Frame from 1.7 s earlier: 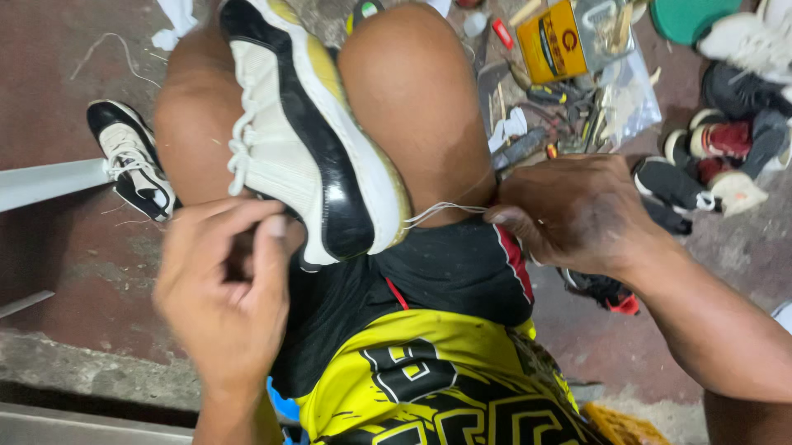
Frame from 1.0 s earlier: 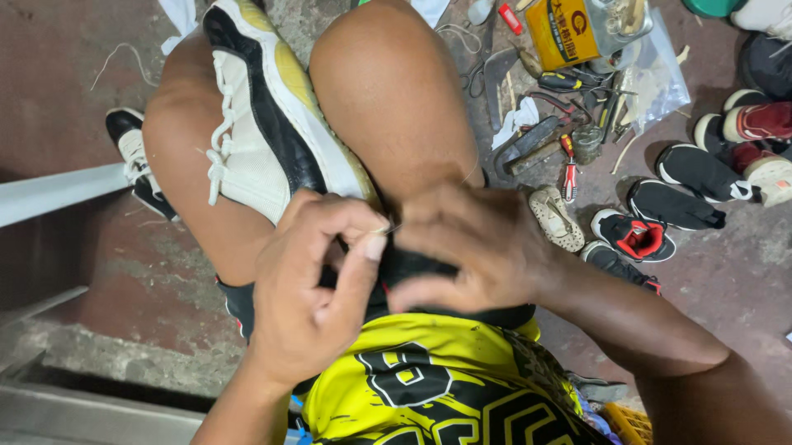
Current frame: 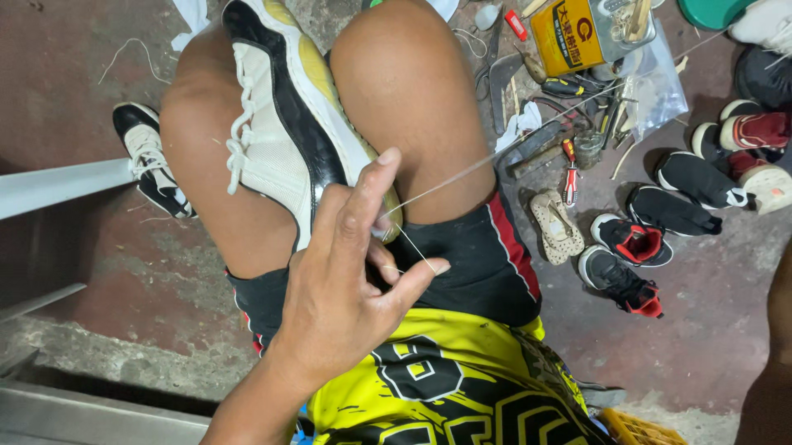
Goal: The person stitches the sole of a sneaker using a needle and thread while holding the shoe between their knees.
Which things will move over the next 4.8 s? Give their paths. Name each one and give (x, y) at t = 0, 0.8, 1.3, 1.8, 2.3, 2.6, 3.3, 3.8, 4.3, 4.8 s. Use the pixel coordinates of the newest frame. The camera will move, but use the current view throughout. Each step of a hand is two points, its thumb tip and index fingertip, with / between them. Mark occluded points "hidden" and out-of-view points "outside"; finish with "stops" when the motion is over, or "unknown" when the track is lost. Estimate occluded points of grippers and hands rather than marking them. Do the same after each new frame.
white and black sneaker: (297, 126) (297, 126) (314, 142) (294, 142) (315, 141) (305, 143) (304, 141) (303, 147) (314, 149) (318, 149)
stitching awl: hidden (489, 220) (438, 222) (426, 217) (492, 246) (413, 210) (416, 208) (429, 206) (447, 173) (467, 161)
white thread: (458, 176) (425, 204) (461, 218) (250, 236) (429, 223) (421, 227) (273, 265) (287, 226) (293, 236) (416, 229)
left hand: (441, 270)/(385, 154) (270, 225)/(279, 207) (309, 225)/(276, 253) (173, 229)/(163, 237) (309, 232)/(302, 232) (305, 227)/(293, 239) (296, 264)/(283, 264) (257, 218)/(274, 231) (305, 237)/(297, 238) (287, 246)/(298, 241)
right hand: (730, 23)/(741, 11) (480, 237)/(459, 165) (379, 255)/(401, 170) (373, 251)/(389, 170) (466, 291)/(452, 175) (377, 274)/(392, 165) (373, 264)/(391, 164) (407, 250)/(425, 194) (454, 209)/(458, 225) (445, 177)/(454, 208)

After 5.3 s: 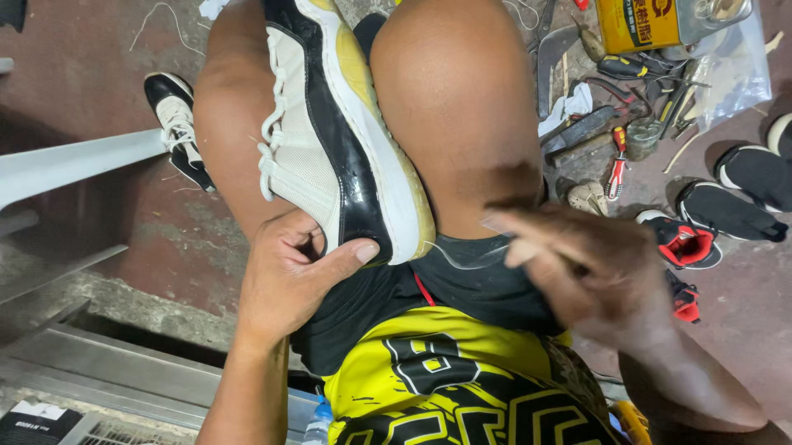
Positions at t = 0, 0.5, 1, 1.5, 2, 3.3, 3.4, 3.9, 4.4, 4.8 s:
white and black sneaker: (339, 136) (339, 138) (330, 139) (331, 144) (332, 140) (337, 150) (337, 152) (347, 142) stops
stitching awl: (544, 251) (504, 262) (454, 237) (459, 238) hidden (486, 224) (492, 229) (466, 230) (451, 232) (477, 220)
white thread: (458, 261) (439, 242) (437, 237) (441, 242) hidden (310, 272) (323, 260) (448, 237) (445, 241) (455, 229)
left hand: (369, 249)/(330, 257) (366, 247)/(348, 245) (377, 252)/(311, 268) (380, 251)/(321, 267) (384, 246)/(317, 269) (226, 248)/(256, 255) (291, 233)/(316, 232) (334, 247)/(333, 272) (344, 236)/(377, 214) (340, 236)/(357, 230)
right hand: (520, 243)/(501, 214) (483, 256)/(448, 225) (498, 265)/(458, 229) (483, 246)/(459, 228) (436, 240)/(447, 228) (476, 228)/(480, 225) (476, 228)/(477, 223) (470, 246)/(478, 232) (458, 243)/(474, 234) (448, 257)/(475, 233)

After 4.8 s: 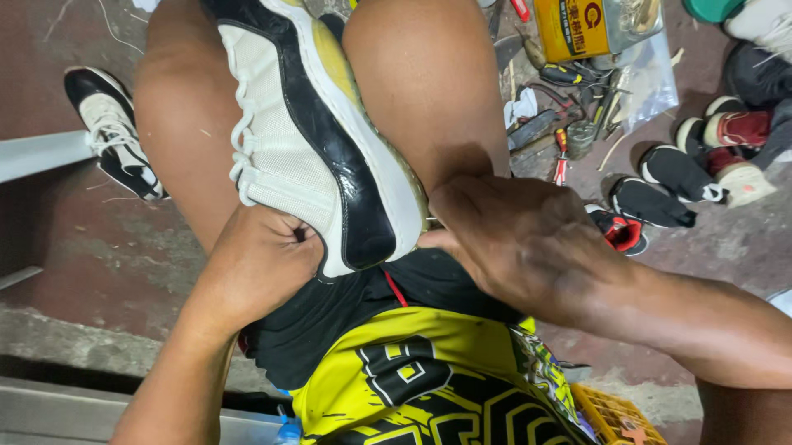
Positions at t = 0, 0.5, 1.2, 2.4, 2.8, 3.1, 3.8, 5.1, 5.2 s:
white and black sneaker: (312, 133) (300, 138) (298, 124) (298, 124) (298, 124) (298, 124) (308, 156) (310, 131) (310, 130)
stitching awl: (453, 206) (481, 191) (509, 217) hidden hidden (480, 221) (433, 223) (438, 212) (443, 211)
white thread: (431, 218) (445, 199) (443, 210) (450, 185) (452, 199) (428, 211) (437, 227) (429, 224) (429, 226)
left hand: (313, 233)/(330, 227) (304, 236)/(305, 254) (434, 254)/(426, 231) (445, 275)/(404, 154) (450, 267)/(399, 140) (316, 241)/(322, 214) (316, 242)/(288, 265) (311, 239)/(303, 243) (309, 237)/(300, 235)
right hand: (427, 244)/(453, 218) (437, 228)/(507, 202) (467, 236)/(512, 216) (677, 77)/(690, 65) (533, 206)/(523, 185) (473, 239)/(455, 196) (391, 270)/(411, 191) (403, 275)/(424, 169) (395, 267)/(421, 179)

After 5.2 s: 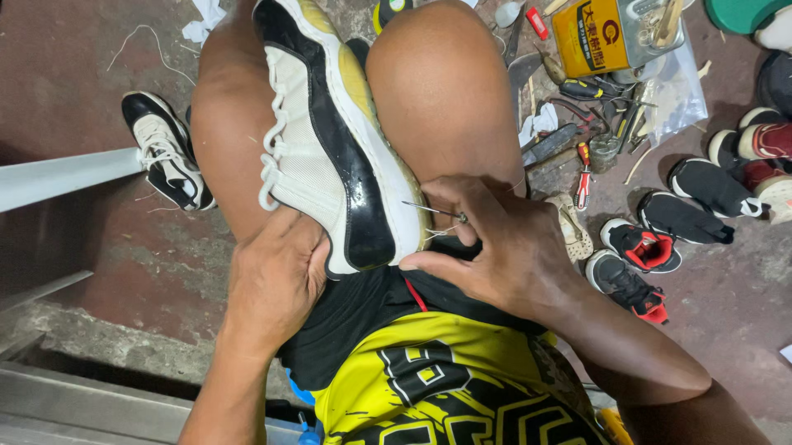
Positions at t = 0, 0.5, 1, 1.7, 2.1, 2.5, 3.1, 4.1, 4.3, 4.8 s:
white and black sneaker: (337, 138) (334, 143) (334, 154) (328, 145) (333, 141) (331, 144) (326, 147) (321, 157) (345, 155) (385, 153)
stitching awl: (453, 215) (461, 229) (478, 224) (505, 216) (499, 261) (491, 255) (431, 234) (471, 224) (479, 223) (523, 206)
white thread: (439, 231) (309, 251) (359, 240) (436, 223) (450, 207) (443, 207) (434, 210) (311, 244) (288, 250) (338, 258)
left hand: (329, 237)/(320, 234) (250, 238)/(271, 264) (326, 249)/(302, 265) (368, 257)/(321, 253) (375, 248)/(358, 240) (375, 249)/(364, 234) (380, 251)/(363, 247) (372, 257)/(341, 261) (266, 266)/(268, 269) (338, 281)/(302, 250)
right hand: (406, 266)/(434, 185) (432, 251)/(461, 230) (486, 217)/(484, 239) (513, 174)/(482, 177) (470, 258)/(447, 228) (459, 249)/(435, 220) (466, 246)/(435, 223) (407, 236)/(408, 222) (452, 224)/(458, 215) (488, 209)/(491, 208)

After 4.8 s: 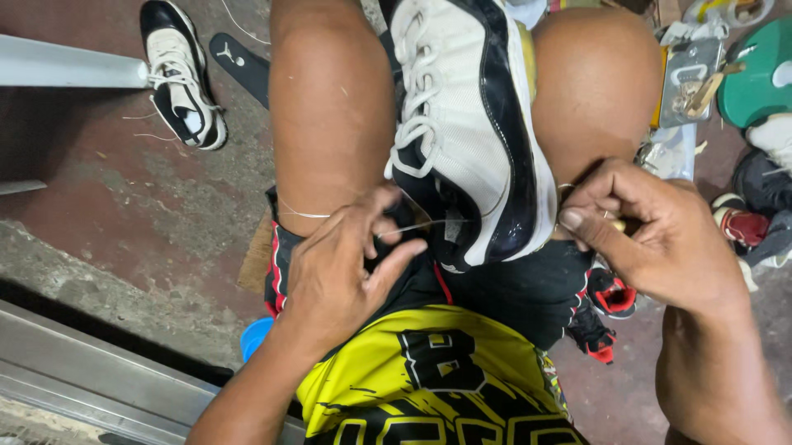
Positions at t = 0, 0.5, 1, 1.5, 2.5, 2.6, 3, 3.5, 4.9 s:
white and black sneaker: (470, 136) (468, 126) (453, 121) (448, 121) (446, 112) (446, 117) (498, 85) stops
stitching awl: (611, 222) (607, 228) (542, 225) (555, 221) (578, 213) (593, 226) (627, 240) hidden hidden
white thread: (418, 226) (425, 230) (518, 229) (557, 192) (534, 211) (554, 220) (536, 222) (571, 220) (526, 236)
left hand: (410, 250)/(385, 208) (404, 204)/(421, 218) (406, 214)/(387, 234) (408, 204)/(431, 200) (404, 207)/(396, 223) (397, 207)/(389, 222) (396, 191)/(395, 175) (555, 233)/(555, 216) (568, 269)/(589, 134)
right hand: (571, 217)/(574, 217) (575, 223)/(573, 219) (545, 239)/(556, 229) (536, 226)/(551, 219) (531, 240)/(604, 233) (545, 236)/(617, 232) (586, 229)/(637, 244) (544, 263)/(590, 253) (737, 175)/(747, 158)

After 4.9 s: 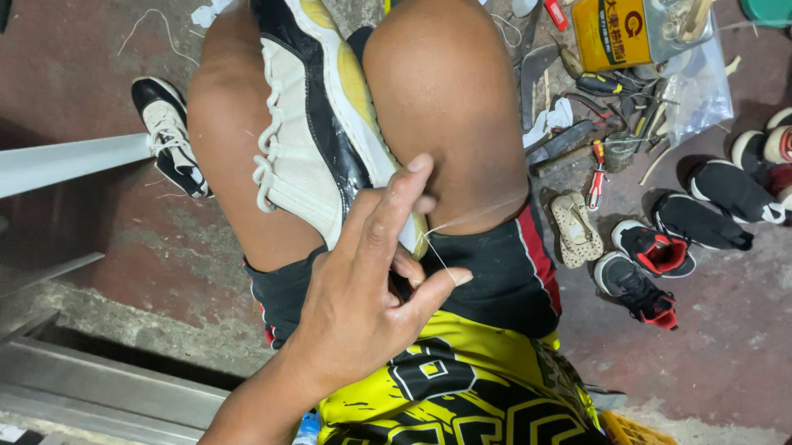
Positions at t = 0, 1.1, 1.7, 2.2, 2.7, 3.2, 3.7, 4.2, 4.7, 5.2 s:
white and black sneaker: (324, 129) (327, 151) (329, 149) (328, 151) (336, 144) (338, 152) (338, 159) (328, 149) stops
stitching awl: hidden (455, 238) (459, 236) (498, 249) (475, 240) (514, 195) (499, 187) (514, 231) (477, 255) (447, 248)
white thread: (443, 245) (441, 233) (260, 249) (437, 232) (443, 236) (509, 157) (440, 249) (446, 228) (486, 211) (490, 211)
left hand: (467, 278)/(418, 153) (324, 239)/(304, 255) (175, 244)/(158, 273) (325, 243)/(318, 242) (321, 238)/(288, 272) (330, 258)/(322, 263) (330, 268)/(327, 270) (358, 253)/(351, 232) (364, 253)/(361, 228) (382, 238)/(364, 237)
right hand: (676, 123)/(682, 101) (397, 278)/(422, 200) (399, 268)/(429, 194) (471, 294)/(470, 171) (448, 260)/(463, 239) (491, 216)/(493, 244) (473, 203)/(477, 231) (504, 232)/(490, 201) (476, 267)/(443, 230) (488, 271)/(442, 231)

